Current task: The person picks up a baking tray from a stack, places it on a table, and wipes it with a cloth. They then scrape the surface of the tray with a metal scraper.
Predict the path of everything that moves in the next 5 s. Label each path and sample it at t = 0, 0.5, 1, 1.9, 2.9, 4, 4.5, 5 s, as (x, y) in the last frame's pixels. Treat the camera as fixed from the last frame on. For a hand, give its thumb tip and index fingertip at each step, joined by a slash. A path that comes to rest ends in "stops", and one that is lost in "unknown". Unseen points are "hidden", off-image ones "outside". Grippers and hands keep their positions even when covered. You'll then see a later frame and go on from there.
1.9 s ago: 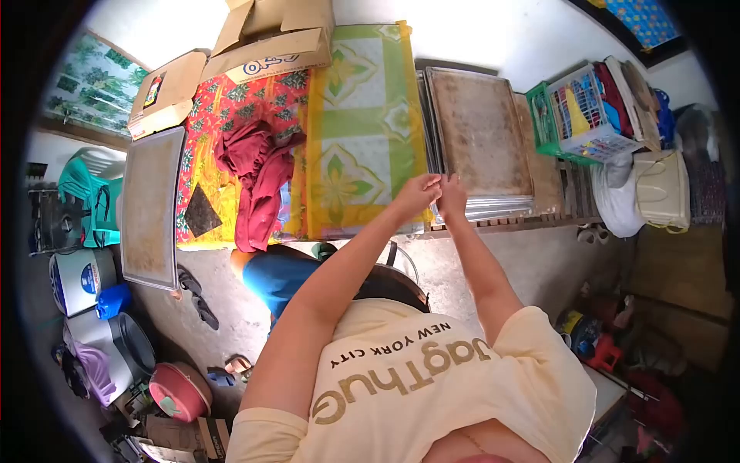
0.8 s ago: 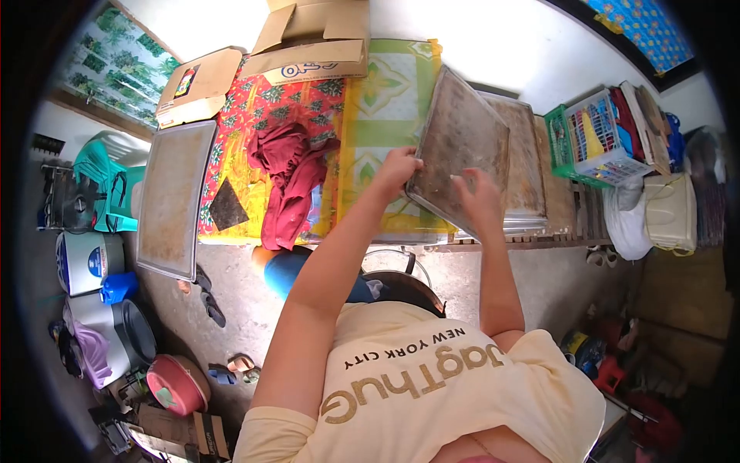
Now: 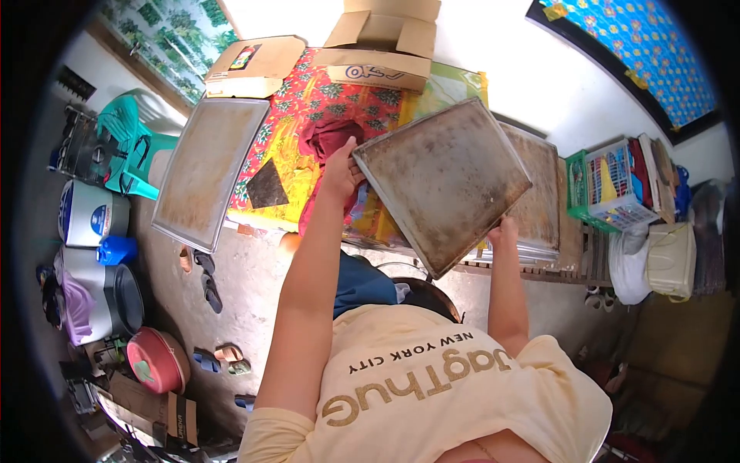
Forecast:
stained metal baking tray: (443, 183) (439, 176) (583, 146) (437, 135) (370, 186) (344, 156) (361, 160) (372, 176)
maroon cloth: (326, 148) (326, 148) (326, 148) (326, 148) (326, 148) (320, 226) (338, 236) (473, 177)
left hand: (354, 139)/(363, 144) (382, 136)/(375, 117) (570, 147)/(580, 127) (356, 103)/(353, 87) (291, 211)/(299, 202) (274, 174)/(281, 160) (274, 176)/(280, 164) (302, 220)/(303, 205)
right hand: (501, 208)/(495, 201) (489, 224)/(483, 217) unknown

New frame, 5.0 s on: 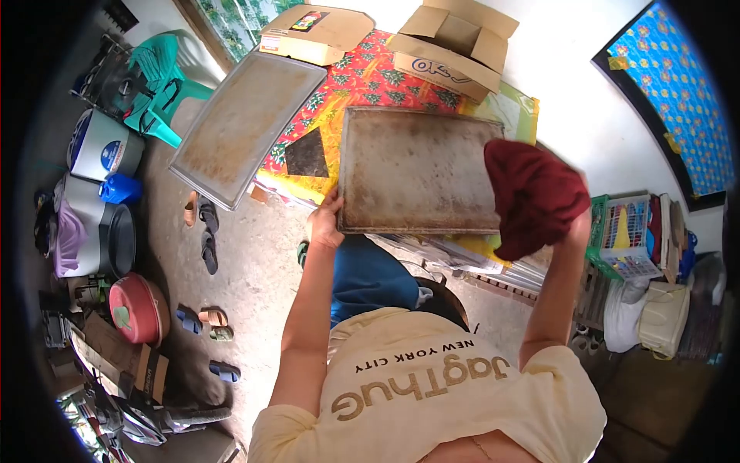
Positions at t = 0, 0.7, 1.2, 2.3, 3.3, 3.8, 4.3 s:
stained metal baking tray: (421, 171) (426, 173) (415, 173) (411, 172) (381, 175) stops
maroon cloth: (532, 197) (514, 111) (509, 108) stops
flat metal scraper: (306, 155) (306, 155) (306, 155) hidden (433, 163) (466, 129) (432, 123)
left hand: (339, 197)/(342, 183) (341, 203)/(343, 192) (326, 203)/(328, 192) (324, 206)/(316, 200) (307, 212)/(289, 198) (314, 205)/(296, 189) (314, 205)/(295, 189)
right hand: (577, 183)/(562, 167) (541, 112)/(542, 106) (529, 97)/(539, 105) (282, 165)/(279, 147) (425, 162)/(442, 136) (460, 127)/(475, 114) (424, 121)/(434, 105)

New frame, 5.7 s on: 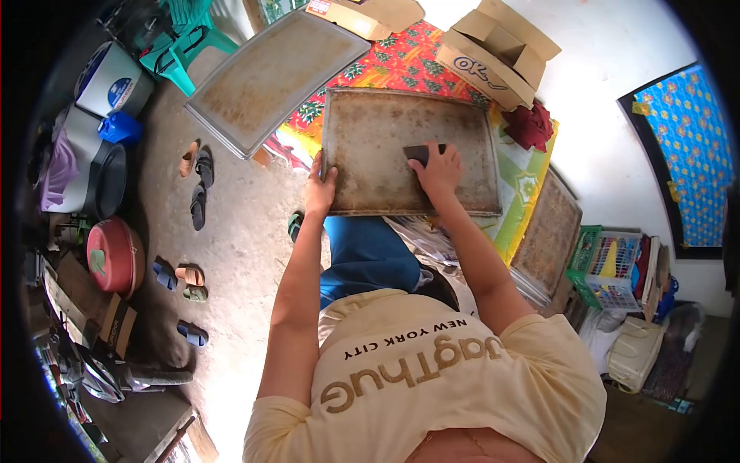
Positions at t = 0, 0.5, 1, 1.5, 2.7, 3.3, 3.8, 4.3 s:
flat metal scraper: (420, 159) (407, 164) (494, 133) (445, 107) (375, 89) (348, 132) (446, 142) (425, 139)
right hand: (419, 160)/(436, 144) (402, 162)/(419, 144) (491, 127)/(511, 123) (438, 106)/(452, 91) (373, 92)/(380, 76) (349, 141)/(349, 123) (438, 139)/(458, 129) (421, 140)/(439, 127)

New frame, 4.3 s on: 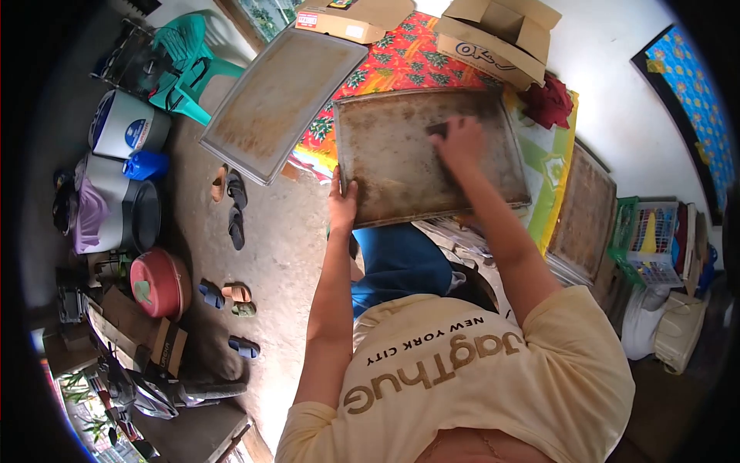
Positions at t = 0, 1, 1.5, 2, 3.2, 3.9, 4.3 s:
flat metal scraper: (439, 137) (407, 153) (518, 155) (494, 135) (475, 98) (396, 90) (357, 100)
right hand: (435, 138)/(451, 123) (402, 152)/(420, 135) (515, 152)/(537, 149) (492, 135)/(514, 127) (469, 98)/(479, 81) (399, 94)/(399, 72) (360, 104)/(356, 83)

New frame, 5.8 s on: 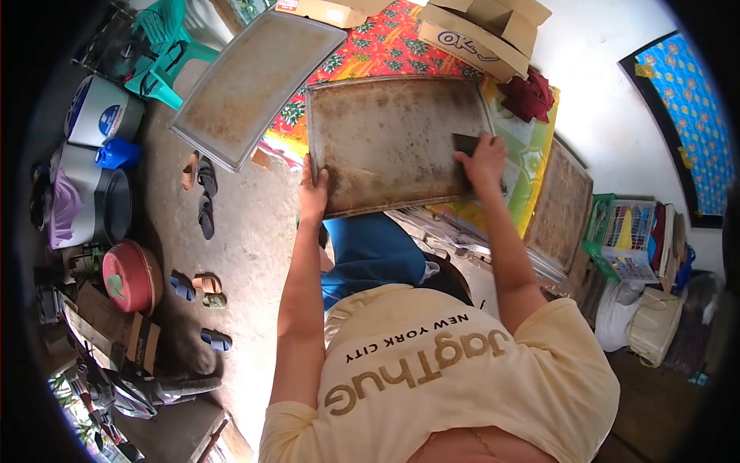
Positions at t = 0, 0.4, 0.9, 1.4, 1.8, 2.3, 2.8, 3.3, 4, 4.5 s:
stained metal baking tray: (399, 145) (395, 145) (395, 144) (391, 143) (394, 142) (393, 141) (391, 140) (407, 132) (415, 130) (416, 132)
flat metal scraper: (465, 149) (470, 130) (464, 120) (462, 97) (371, 84) (335, 84) (329, 90) (352, 98) (452, 122) (501, 109)
left hand: (325, 169)/(307, 155) (325, 170)/(306, 155) (324, 170)/(306, 155) (324, 169)/(306, 154) (325, 171)/(306, 156) (325, 171)/(303, 153) (325, 172)/(306, 156) (334, 155)/(300, 141) (333, 146)/(301, 128) (333, 146)/(304, 128)
right hand: (459, 154)/(484, 139) (455, 136)/(483, 125) (452, 124)/(480, 114) (457, 100)/(482, 85) (369, 90)/(382, 64) (340, 93)/(334, 63) (338, 97)/(323, 72) (361, 105)/(351, 86) (447, 118)/(468, 97) (497, 113)/(514, 104)

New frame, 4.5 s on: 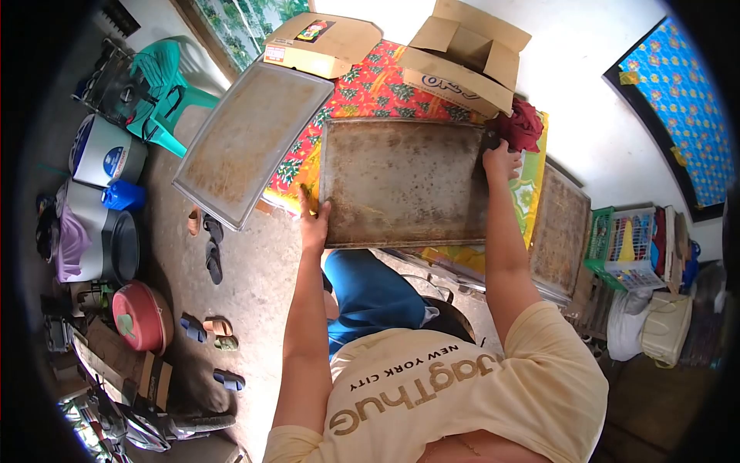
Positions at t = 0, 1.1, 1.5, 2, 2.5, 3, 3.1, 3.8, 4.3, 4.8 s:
flat metal scraper: (490, 146) (354, 140) (352, 166) (336, 199) (347, 204) (373, 197) (385, 182) (373, 177) (458, 173) (492, 189)
left hand: (328, 203)/(299, 187) (328, 203)/(297, 188) (319, 213)/(303, 199) (320, 241)/(319, 226) stops
right hand: (487, 151)/(502, 139) (356, 152)/(352, 133) (353, 182)/(344, 163) (347, 203)/(333, 188) (359, 211)/(343, 197) (380, 208)/(375, 189) (383, 198)/(379, 179) (376, 189)/(371, 171) (455, 178)/(464, 159) (490, 195)/(502, 178)

